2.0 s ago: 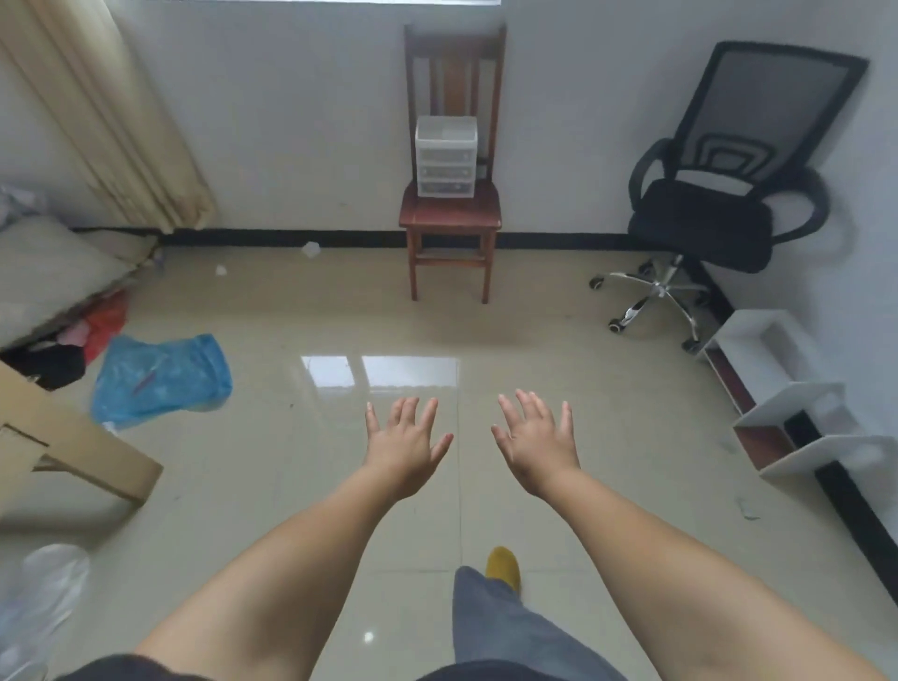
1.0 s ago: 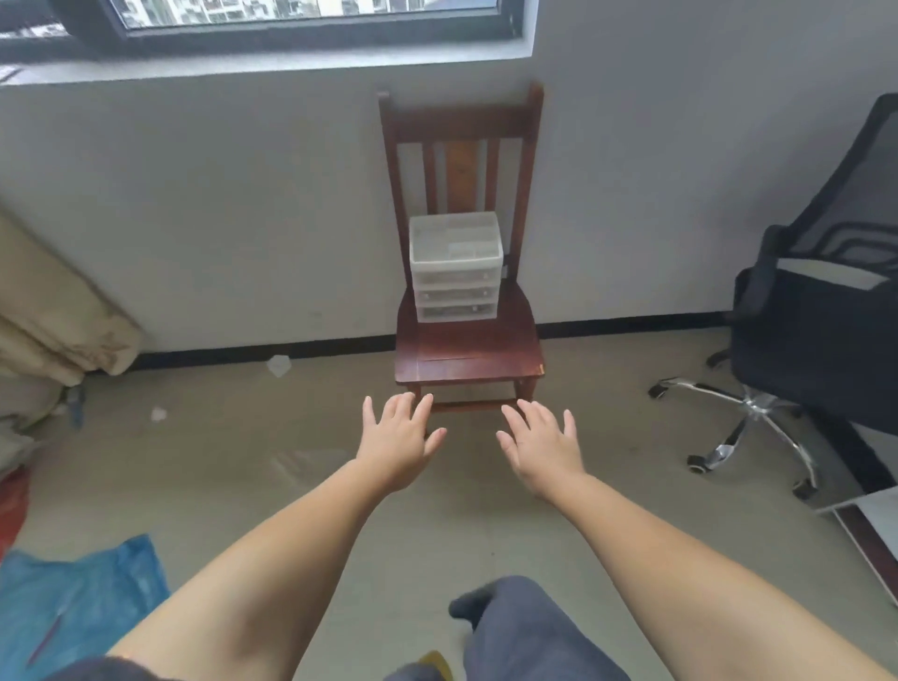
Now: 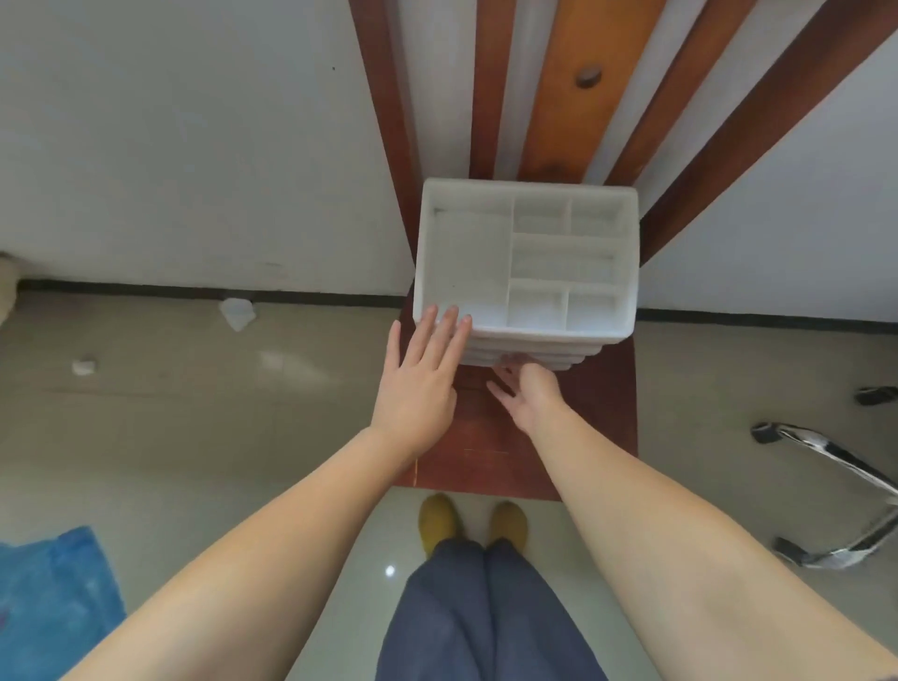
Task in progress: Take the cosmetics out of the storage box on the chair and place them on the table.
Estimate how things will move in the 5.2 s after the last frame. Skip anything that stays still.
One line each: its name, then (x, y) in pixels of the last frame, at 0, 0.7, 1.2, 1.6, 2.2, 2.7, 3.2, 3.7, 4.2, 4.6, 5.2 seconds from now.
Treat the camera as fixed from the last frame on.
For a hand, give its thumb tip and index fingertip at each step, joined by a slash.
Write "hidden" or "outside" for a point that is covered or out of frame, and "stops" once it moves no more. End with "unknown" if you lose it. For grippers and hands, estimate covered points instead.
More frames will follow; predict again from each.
clear plastic middle drawer: (522, 358) (518, 402) (502, 402) (502, 402) (502, 402) (509, 356) (487, 360) (487, 360) hidden hidden hidden
brown makeup palette: hidden (473, 379) (481, 380) (476, 387) (465, 504) (468, 413) (462, 407) outside outside hidden hidden
silver square compact: hidden (532, 384) (526, 383) (524, 391) (531, 503) (527, 403) (528, 403) (276, 613) outside hidden hidden
left hand: (433, 382)/(459, 318) (431, 384)/(458, 317) (467, 397)/(492, 349) (468, 407)/(484, 349) (472, 539)/(466, 455) (477, 440)/(473, 356) (473, 441)/(453, 368) outside outside unknown
right hand: (509, 364)/(505, 351) (501, 472)/(501, 438) (533, 408)/(532, 378) (526, 414)/(526, 372) (528, 531)/(529, 455) (524, 426)/(524, 361) (530, 429)/(524, 365) (316, 613)/(229, 557) outside unknown

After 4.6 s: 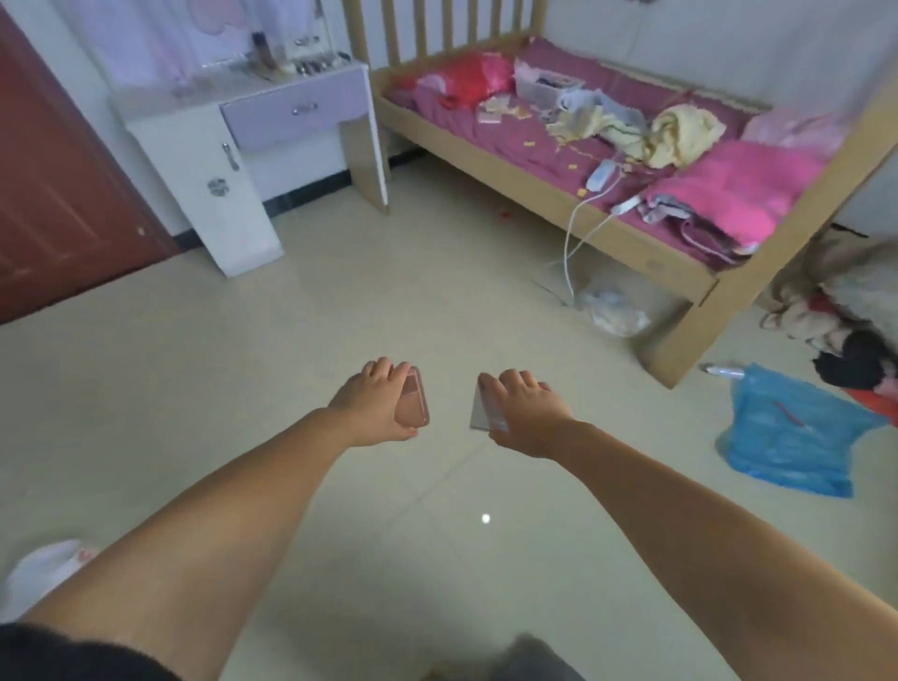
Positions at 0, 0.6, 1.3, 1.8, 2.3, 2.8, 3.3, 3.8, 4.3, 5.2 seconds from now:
brown makeup palette: (411, 399) (308, 267) (199, 169) (190, 118) (179, 89) (188, 96) (182, 97) hidden hidden hidden
silver square compact: (485, 409) (363, 260) (240, 166) (227, 117) (209, 90) (211, 97) (209, 86) hidden hidden hidden
left hand: (419, 428)/(411, 364) (323, 288)/(299, 255) (213, 187)/(195, 164) (202, 134)/(185, 116) (190, 104)/(176, 88) (197, 110)/(190, 99) (194, 78)/(190, 74) (251, 63)/(261, 58) (275, 133)/(298, 131) (284, 301)/(319, 311)
right hand: (488, 428)/(484, 375) (378, 278)/(363, 251) (254, 183)/(242, 163) (241, 132)/(232, 118) (221, 102)/(214, 91) (219, 107)/(212, 99) (205, 68)/(205, 64) (261, 64)/(281, 63) (270, 148)/(291, 154) (259, 330)/(272, 357)

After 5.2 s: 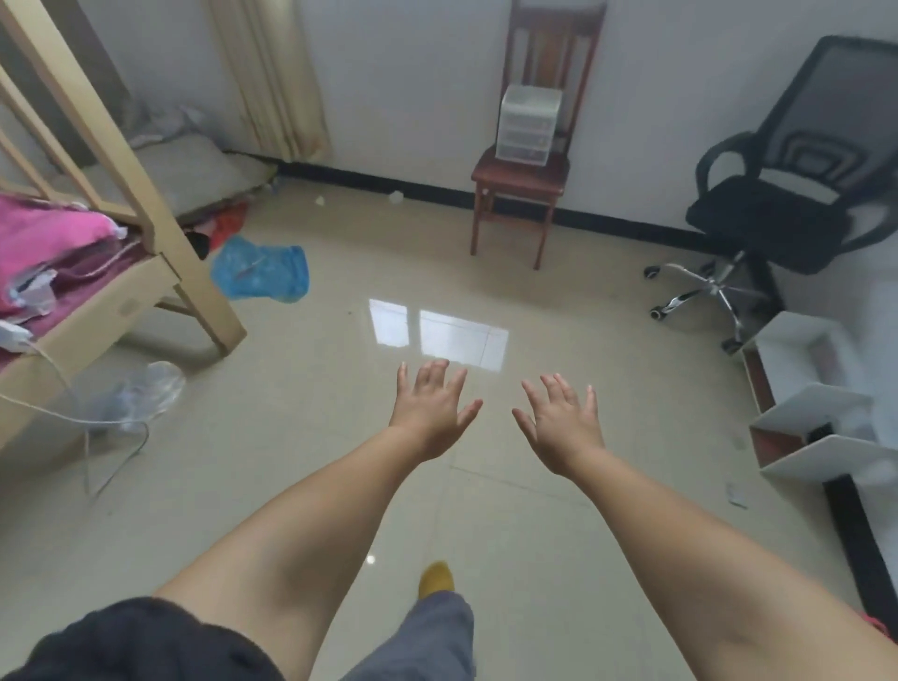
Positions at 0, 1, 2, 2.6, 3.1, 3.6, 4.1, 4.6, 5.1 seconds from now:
small clear eyeshadow palette: hidden hidden hidden hidden (517, 103) (517, 103) (518, 130) (515, 125) (520, 122)
left hand: (475, 397)/(458, 361) (508, 162)/(499, 155) (520, 99)/(517, 95) (509, 122)/(518, 109) (506, 127)/(519, 108) (507, 151)/(516, 152) (510, 169)/(513, 156) (504, 169)/(504, 170) (509, 160)/(511, 157)
right hand: (518, 406)/(527, 377) (555, 169)/(557, 165) (536, 117)/(538, 123) (523, 157)/(521, 159) (516, 168)/(515, 172) (525, 151)/(522, 156) (522, 163)/(529, 160) (517, 162)/(521, 172) (527, 153)/(530, 154)

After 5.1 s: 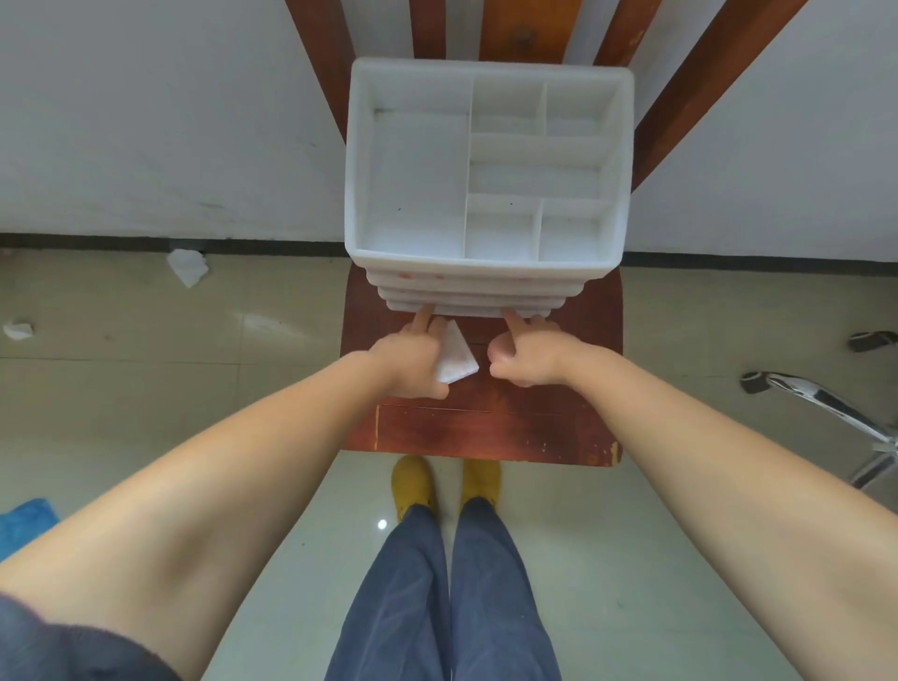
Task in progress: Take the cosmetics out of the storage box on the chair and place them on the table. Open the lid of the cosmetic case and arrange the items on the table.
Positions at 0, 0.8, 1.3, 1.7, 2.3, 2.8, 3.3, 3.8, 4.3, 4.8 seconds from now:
clear plastic bottom drawer: (469, 310) (463, 336) hidden hidden hidden hidden hidden hidden hidden hidden
small clear eyeshadow palette: (455, 355) (214, 570) hidden hidden hidden hidden hidden hidden hidden hidden
pink rounded compact: (501, 348) (361, 436) outside outside hidden hidden hidden hidden hidden hidden
left hand: (438, 386)/(440, 325) (321, 508)/(279, 434) outside unknown
right hand: (497, 366)/(501, 309) (381, 445)/(328, 353) outside outside unknown

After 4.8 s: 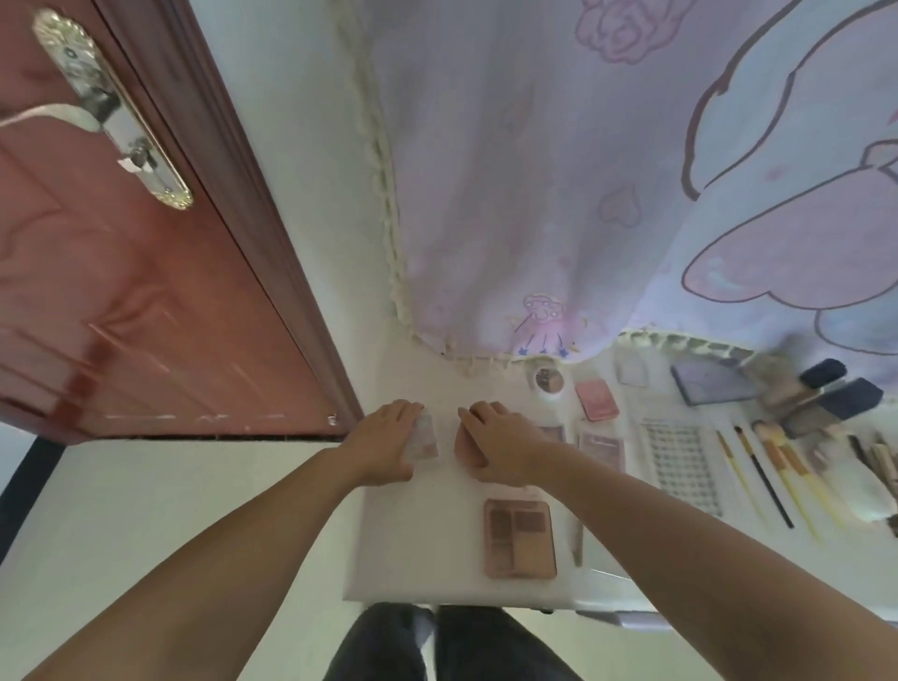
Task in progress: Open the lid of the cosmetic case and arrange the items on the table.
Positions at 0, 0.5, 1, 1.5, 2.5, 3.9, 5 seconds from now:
small clear eyeshadow palette: (421, 438) (411, 439) (379, 445) (392, 390) (400, 360) (400, 350) (373, 349)
pink rounded compact: (467, 445) (465, 448) (485, 448) (485, 448) (485, 448) (485, 448) (435, 389)
left hand: (413, 464)/(421, 398) (410, 470)/(416, 400) (374, 441)/(392, 434) (390, 359)/(436, 383) (383, 376)/(389, 368) (396, 348)/(394, 353) (411, 364)/(453, 379)
right hand: (474, 464)/(462, 403) (437, 456)/(441, 394) (398, 464)/(400, 424) (392, 409)/(399, 371) (404, 303)/(405, 311) (458, 359)/(457, 361) (418, 419)/(426, 372)

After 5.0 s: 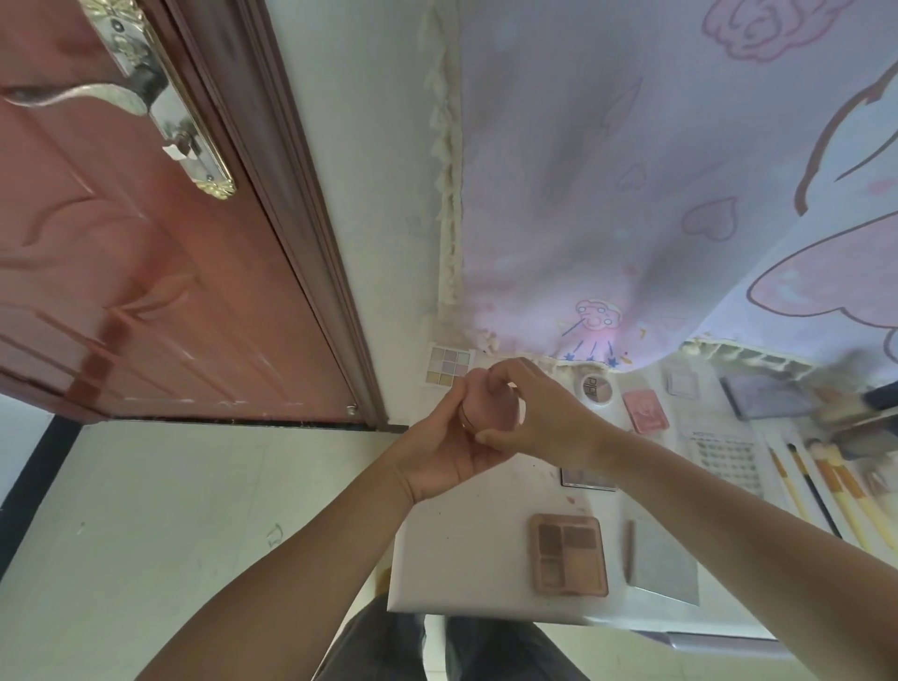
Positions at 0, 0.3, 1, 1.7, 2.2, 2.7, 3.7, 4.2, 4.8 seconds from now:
pink rounded compact: (490, 402) (481, 403) (467, 380) (471, 376) (461, 376) (468, 375) (472, 373) (465, 366) (464, 364)
left hand: (468, 376)/(508, 391) (471, 371)/(499, 373) (453, 354)/(484, 356) (461, 353)/(494, 366) (451, 339)/(493, 371) (459, 342)/(499, 355) (476, 367)/(484, 349) (447, 338)/(483, 368) (452, 338)/(489, 352)
right hand: (476, 434)/(484, 385) (469, 437)/(474, 383) (459, 417)/(465, 359) (457, 413)/(471, 353) (447, 415)/(445, 331) (462, 409)/(442, 336) (474, 402)/(446, 333) (463, 409)/(445, 320) (459, 400)/(454, 318)

